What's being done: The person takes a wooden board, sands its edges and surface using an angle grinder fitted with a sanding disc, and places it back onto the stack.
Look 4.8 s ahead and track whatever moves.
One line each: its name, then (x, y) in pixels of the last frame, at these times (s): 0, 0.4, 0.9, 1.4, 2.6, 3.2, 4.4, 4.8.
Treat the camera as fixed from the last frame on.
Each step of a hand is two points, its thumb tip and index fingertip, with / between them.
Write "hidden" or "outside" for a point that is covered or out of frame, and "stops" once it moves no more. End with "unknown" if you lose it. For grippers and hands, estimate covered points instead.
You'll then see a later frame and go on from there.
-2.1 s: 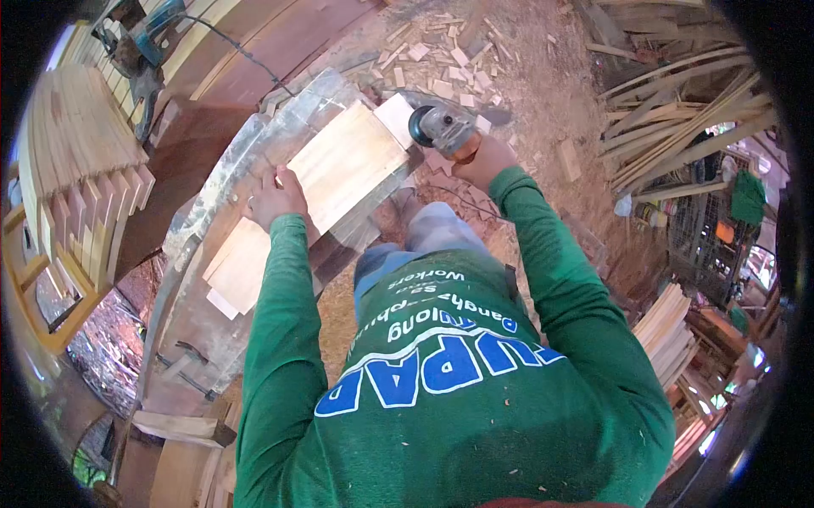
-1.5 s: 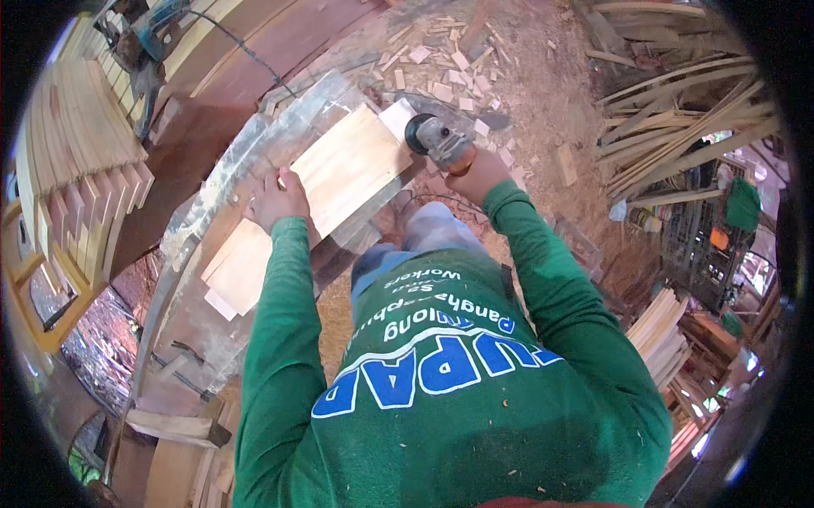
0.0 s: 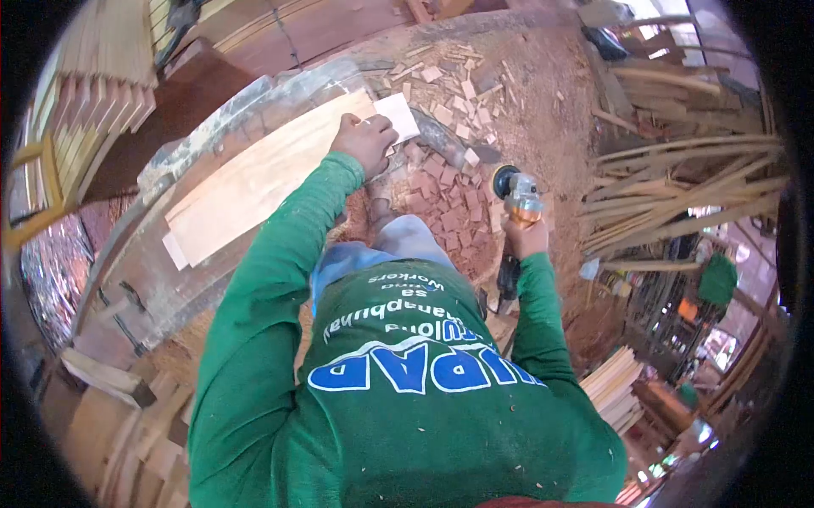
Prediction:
orange and black angle grinder: (523, 216) (440, 187) (377, 179) (374, 158) (377, 144) (375, 178) (409, 148) (380, 126)
left hand: (382, 160)/(392, 142) (323, 212)/(322, 198) (254, 234)/(207, 231) (253, 233)/(207, 230) (252, 233)/(207, 230) (251, 234)/(205, 232) (427, 247)/(428, 232) (384, 238)/(373, 220)
right hand: (505, 221)/(515, 211) (428, 211)/(432, 186) (380, 202)/(383, 168) (375, 186)/(373, 150) (378, 173)/(379, 148) (377, 200)/(379, 168) (389, 155)/(387, 143) (366, 145)/(365, 137)

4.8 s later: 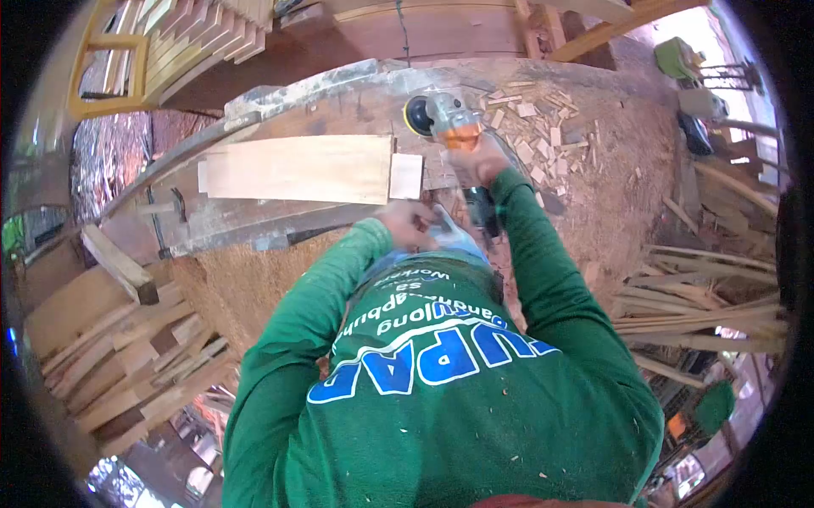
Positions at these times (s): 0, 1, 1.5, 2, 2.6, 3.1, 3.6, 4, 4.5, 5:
pale wooden board with tenons: (301, 169) (301, 169) (301, 169) (305, 163) (291, 187) (278, 185) (273, 187) (266, 198) (274, 218) (310, 230)
orange and black angle grinder: (463, 142) (440, 190) (464, 155) (503, 156) (432, 127) (439, 130) (407, 109) stops
right hand: (445, 155)/(447, 147) (445, 207)/(459, 183) (455, 168)/(456, 158) (500, 167)/(494, 160) (432, 131)/(422, 145) (440, 162)/(452, 146) (391, 150)/(410, 141) (408, 182)/(402, 187) (377, 253)/(394, 242) (424, 271)/(430, 253)

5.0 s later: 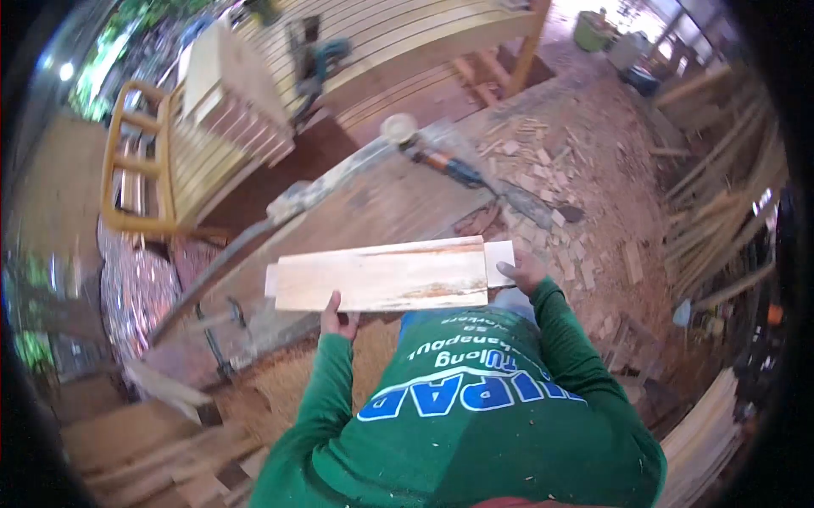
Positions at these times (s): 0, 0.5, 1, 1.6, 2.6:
pale wooden board with tenons: (385, 276) (533, 121) (708, 177) (648, 67) outside
left hand: (336, 292)/(341, 287) (572, 145)/(544, 116) (693, 191)/(689, 167) (646, 28)/(655, 37) outside
right hand: (498, 267)/(496, 254) (602, 222)/(595, 220) (688, 247)/(671, 249) (667, 201)/(652, 205) (600, 24)/(604, 34)

